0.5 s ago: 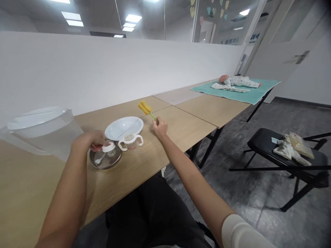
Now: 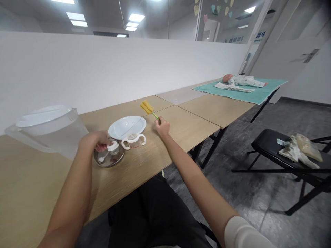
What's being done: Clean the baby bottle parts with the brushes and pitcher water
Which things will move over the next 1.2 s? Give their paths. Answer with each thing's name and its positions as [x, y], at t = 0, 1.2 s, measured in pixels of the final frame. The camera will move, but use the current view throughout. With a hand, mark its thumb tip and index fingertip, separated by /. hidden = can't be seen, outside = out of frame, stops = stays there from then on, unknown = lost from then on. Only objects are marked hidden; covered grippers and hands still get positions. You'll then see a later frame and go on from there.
yellow sponge brush with green handle: [152, 112] [145, 115]

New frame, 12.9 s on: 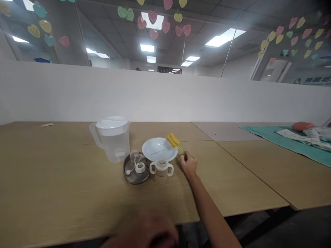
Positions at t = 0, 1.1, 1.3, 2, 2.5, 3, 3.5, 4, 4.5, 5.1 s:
yellow sponge brush with green handle: [177, 146] [149, 124] [143, 127] [164, 144] [177, 157] [164, 156] stops
clear baby bottle with white handles: [161, 170] [145, 131] [145, 133] [144, 129] [153, 131] [160, 164] [159, 178] stops
thin wire straw brush: [161, 150] [161, 150] [161, 150] [161, 150] [161, 150] [157, 151] [154, 152] hidden hidden [163, 124]
left hand: [172, 241]/[180, 234] [147, 136]/[153, 126] [145, 136]/[154, 131] [151, 136]/[156, 135] [156, 137]/[156, 124] [160, 172]/[171, 152] [159, 185]/[167, 172] [154, 184]/[170, 165] [138, 157]/[140, 155] [139, 160]/[141, 156]
right hand: [183, 155]/[182, 156] [175, 144]/[173, 142] [170, 144]/[169, 144] [187, 153]/[185, 157] [190, 168]/[188, 168] [173, 144]/[171, 145] [163, 149]/[163, 151] [161, 151]/[161, 151] [163, 135]/[161, 135] [164, 128]/[161, 127]

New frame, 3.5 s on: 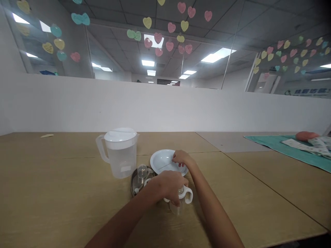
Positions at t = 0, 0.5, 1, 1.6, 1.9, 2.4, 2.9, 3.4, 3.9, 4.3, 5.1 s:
thin wire straw brush: [166, 165] hidden hidden [178, 135] [180, 135] [180, 135] [193, 120] [191, 121] [183, 124] [186, 135] [188, 147]
clear nipple with weighted straw: [142, 185] [142, 185] [142, 185] [142, 186] [143, 186] [143, 187] [159, 144] [169, 142] [170, 142] [169, 146] [175, 148]
left hand: [179, 208]/[185, 191] [174, 207]/[188, 182] [148, 171]/[151, 169] [149, 175]/[151, 170] [150, 176]/[152, 172] [149, 173]/[151, 170] [160, 147]/[159, 151] [169, 145]/[171, 145] [170, 146]/[172, 148] [170, 146]/[174, 148] [173, 150]/[175, 154]
right hand: [174, 162]/[174, 164] [172, 164]/[171, 164] [174, 146]/[172, 146] [176, 139]/[173, 138] [178, 139]/[175, 138] [179, 139]/[176, 138] [183, 128]/[188, 123] [178, 130]/[179, 125] [174, 133]/[174, 129] [184, 129]/[175, 134] [203, 126]/[192, 139]

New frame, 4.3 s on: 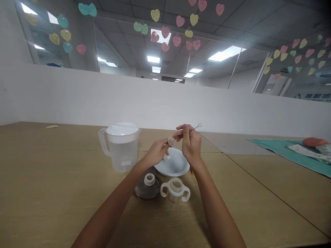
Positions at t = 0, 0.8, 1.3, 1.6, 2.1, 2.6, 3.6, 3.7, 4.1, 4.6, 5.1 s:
thin wire straw brush: [189, 131] [191, 143] [182, 144] [180, 143] [176, 141] [176, 138] [177, 132] [182, 132] [205, 133] [190, 152] [180, 159]
clear nipple with weighted straw: [171, 143] [176, 145] [174, 146] [174, 145] [173, 143] [172, 141] [171, 138] [171, 140] [181, 141] [176, 152] [170, 162]
left hand: [172, 143]/[175, 145] [174, 147]/[175, 151] [172, 148]/[174, 153] [174, 147]/[176, 154] [172, 144]/[174, 150] [170, 142]/[173, 148] [171, 140]/[174, 144] [171, 140]/[173, 144] [175, 143]/[176, 149] [173, 152]/[175, 153] [169, 161]/[171, 162]
right hand: [187, 126]/[177, 130] [208, 123]/[194, 137] [189, 125]/[182, 137] [177, 128]/[173, 139] [179, 130]/[174, 127] [177, 132]/[180, 138] [182, 128]/[178, 130] [173, 133]/[171, 141] [231, 118]/[215, 135] [205, 143]/[197, 150] [190, 150]/[184, 157]

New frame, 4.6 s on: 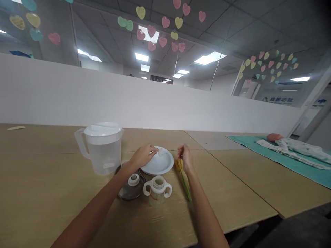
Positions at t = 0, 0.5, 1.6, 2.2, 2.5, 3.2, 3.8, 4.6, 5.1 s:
thin wire straw brush: [173, 151] [164, 158] [168, 155] hidden hidden [164, 157] [162, 157] [161, 157] hidden
clear nipple with weighted straw: [160, 152] [155, 162] [165, 146] [169, 158] [170, 158] [163, 177] [162, 181] stops
white bottle collar ring: [133, 180] [133, 180] [133, 180] [133, 180] [133, 180] [133, 180] [133, 180] [133, 179] [161, 154]
left hand: [156, 152]/[159, 153] [154, 160]/[155, 162] [164, 148]/[164, 157] [168, 161]/[166, 169] [169, 161]/[166, 169] [160, 180]/[162, 181] [156, 179]/[160, 177] [132, 178]/[135, 175] [157, 153]/[155, 154]
right hand: [187, 141]/[180, 148] [173, 149]/[168, 156] [176, 150]/[170, 157] [175, 151]/[171, 159] unknown

